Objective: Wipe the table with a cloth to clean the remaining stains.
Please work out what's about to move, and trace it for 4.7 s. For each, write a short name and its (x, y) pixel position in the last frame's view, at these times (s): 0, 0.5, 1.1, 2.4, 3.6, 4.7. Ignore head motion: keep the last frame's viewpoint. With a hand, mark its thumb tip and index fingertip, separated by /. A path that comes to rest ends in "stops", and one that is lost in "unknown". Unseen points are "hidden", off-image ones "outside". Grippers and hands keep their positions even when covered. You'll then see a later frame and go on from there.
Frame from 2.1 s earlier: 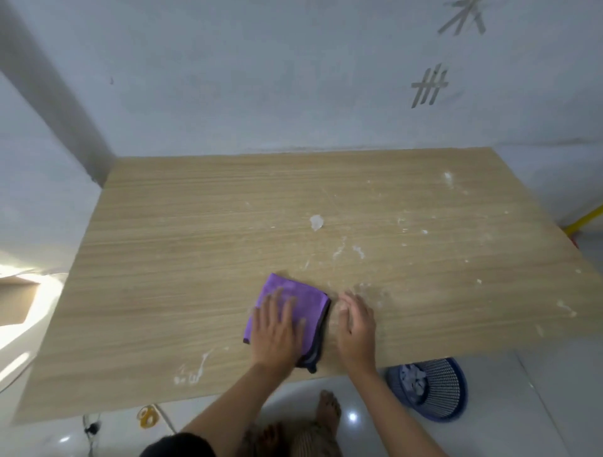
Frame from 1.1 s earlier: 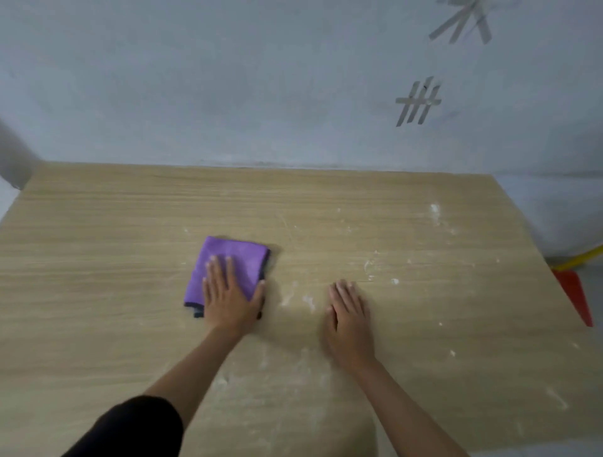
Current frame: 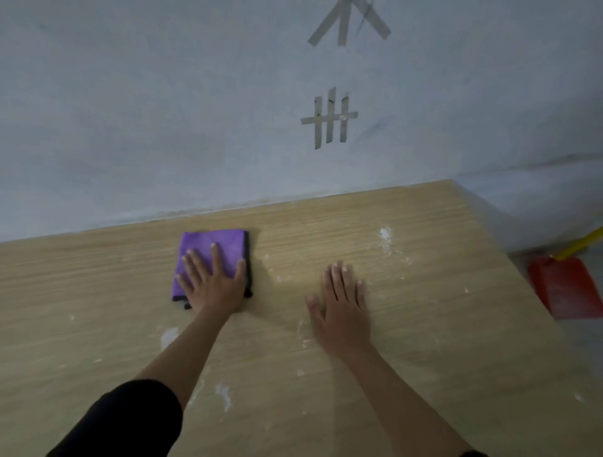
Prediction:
purple cloth with black trim: (213, 267) (250, 237) (305, 228) (381, 230) (418, 290) (428, 443)
left hand: (241, 261)/(212, 243) (274, 235)/(250, 217) (322, 238)/(303, 213) (343, 228)/(333, 207) (345, 262)/(341, 240) (275, 378)/(284, 332)
right hand: (313, 296)/(329, 267) (338, 283)/(348, 259) (395, 279)/(407, 257) (355, 223)/(366, 209) (391, 275)/(404, 259) (353, 365)/(387, 354)

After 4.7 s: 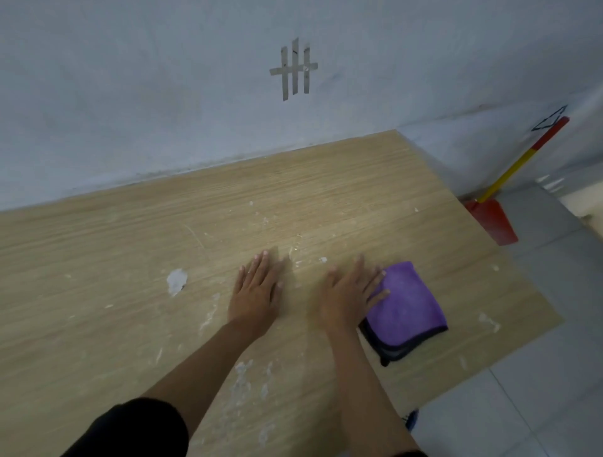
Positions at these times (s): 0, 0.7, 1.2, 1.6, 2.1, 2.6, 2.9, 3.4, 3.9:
purple cloth with black trim: (400, 311) (421, 337) (324, 366) (253, 428) (203, 450) (271, 364) (213, 367) (340, 280) (348, 222)
left hand: (280, 283)/(279, 255) (258, 322)/(260, 283) (212, 389)/(210, 346) (160, 435)/(161, 383) outside/(51, 435) (99, 452)/(81, 400) (150, 392)/(145, 346) (226, 308)/(215, 271) (297, 244)/(286, 218)
right hand: (339, 271)/(363, 259) (392, 322)/(398, 320) (287, 366)/(304, 333) (211, 440)/(224, 408) outside/(167, 433) (230, 357)/(246, 335) (171, 380)/(178, 362) (311, 265)/(321, 259) (329, 216)/(332, 204)

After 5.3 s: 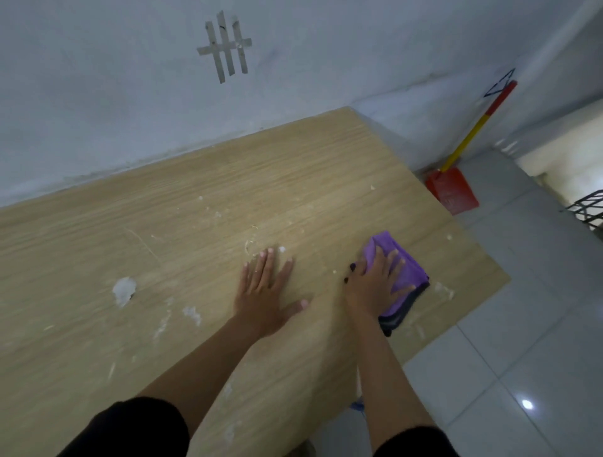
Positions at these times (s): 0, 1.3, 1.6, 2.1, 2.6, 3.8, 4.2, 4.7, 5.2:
purple cloth with black trim: (387, 280) (321, 351) (348, 352) (324, 314) (412, 292) (447, 256) (467, 262) (419, 293) (330, 320)
left hand: (307, 301)/(291, 253) (273, 363)/(272, 324) (259, 365)/(262, 320) (339, 341)/(326, 304) (426, 317)/(416, 289) (431, 255)/(418, 236) (370, 264)/(358, 239) (333, 302)/(327, 269) (279, 316)/(271, 288)
right hand: (365, 260)/(380, 248) (301, 347)/(308, 312) (319, 356)/(333, 321) (399, 309)/(394, 291) (457, 295)/(459, 275) (435, 257)/(440, 237) (453, 262)/(462, 248) (399, 303)/(416, 280) (308, 333)/(324, 298)

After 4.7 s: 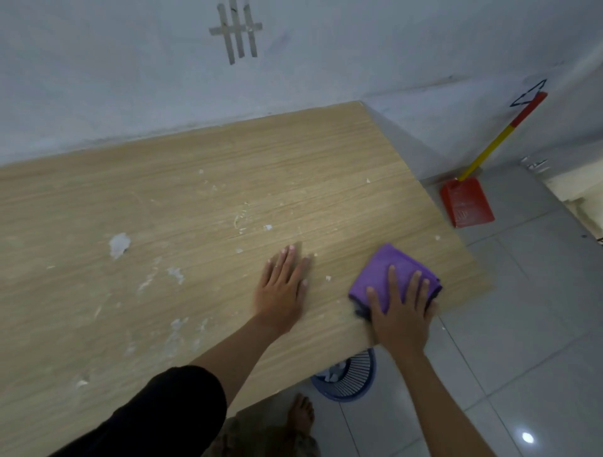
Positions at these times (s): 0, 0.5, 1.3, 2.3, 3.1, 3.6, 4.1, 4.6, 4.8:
purple cloth with black trim: (394, 285) (300, 297) (348, 228) (306, 165) (238, 140) (228, 156) (208, 212) (134, 267) (159, 294)
left hand: (304, 280)/(306, 250) (252, 286)/(251, 260) (253, 235)/(245, 206) (268, 171)/(264, 156) (233, 139)/(230, 122) (233, 157)/(219, 142) (220, 218)/(211, 198) (153, 273)/(139, 257) (179, 304)/(167, 277)
right hand: (372, 292)/(394, 273) (277, 305)/(299, 276) (326, 232)/(344, 218) (292, 173)/(294, 155) (281, 137)/(281, 126) (276, 150)/(274, 139) (243, 198)/(242, 185) (216, 252)/(217, 238) (183, 279)/(202, 263)

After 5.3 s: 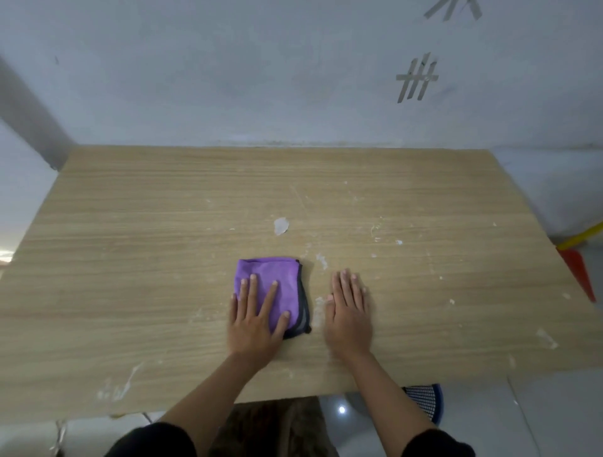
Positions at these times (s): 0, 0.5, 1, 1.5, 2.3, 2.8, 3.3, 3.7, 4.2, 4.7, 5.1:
purple cloth with black trim: (270, 296) (254, 292) (253, 324) (275, 332) (237, 267) (206, 226) (229, 189) (265, 174) (201, 199) (144, 245) (181, 250)
left hand: (285, 311)/(271, 283) (271, 300)/(254, 273) (269, 333)/(254, 302) (246, 329)/(248, 306) (190, 295)/(168, 245) (180, 251)/(165, 216) (170, 215)/(160, 196) (175, 216)/(163, 196) (153, 221)/(151, 211) (88, 269)/(83, 255) (15, 329)/(17, 305)
right hand: (334, 297)/(339, 273) (334, 296)/(339, 275) (333, 297)/(338, 276) (258, 330)/(259, 304) (219, 277)/(220, 255) (185, 229)/(193, 211) (212, 189)/(218, 175) (248, 174)/(257, 163) (185, 208)/(182, 194) (124, 256)/(122, 238) (155, 255)/(165, 235)

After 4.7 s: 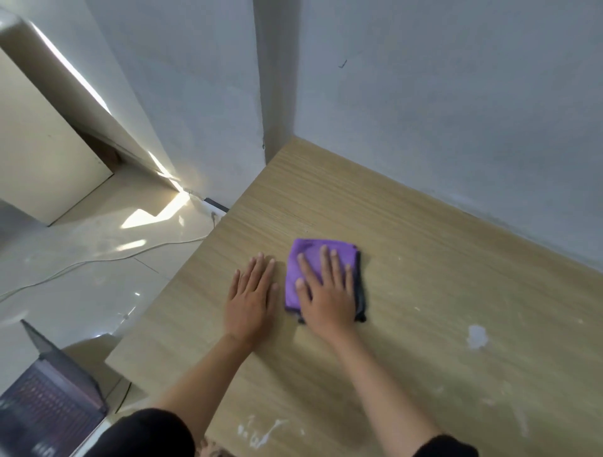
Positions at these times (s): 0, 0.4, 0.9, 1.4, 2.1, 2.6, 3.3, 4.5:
purple cloth with black trim: (324, 279) (358, 307) (262, 355) (206, 346) (305, 238) (288, 189) (294, 286) (336, 170)
left hand: (274, 284)/(270, 261) (206, 320)/(208, 286) (148, 331)/(148, 303) (126, 317)/(141, 291) (245, 232)/(242, 210) (263, 215)/(263, 197) (281, 259)/(263, 240) (316, 165)/(320, 148)
right hand: (303, 282)/(306, 259) (332, 298)/(345, 278) (235, 354)/(250, 322) (179, 354)/(181, 321) (283, 242)/(287, 220) (267, 190)/(266, 173) (296, 265)/(326, 247) (354, 179)/(370, 173)

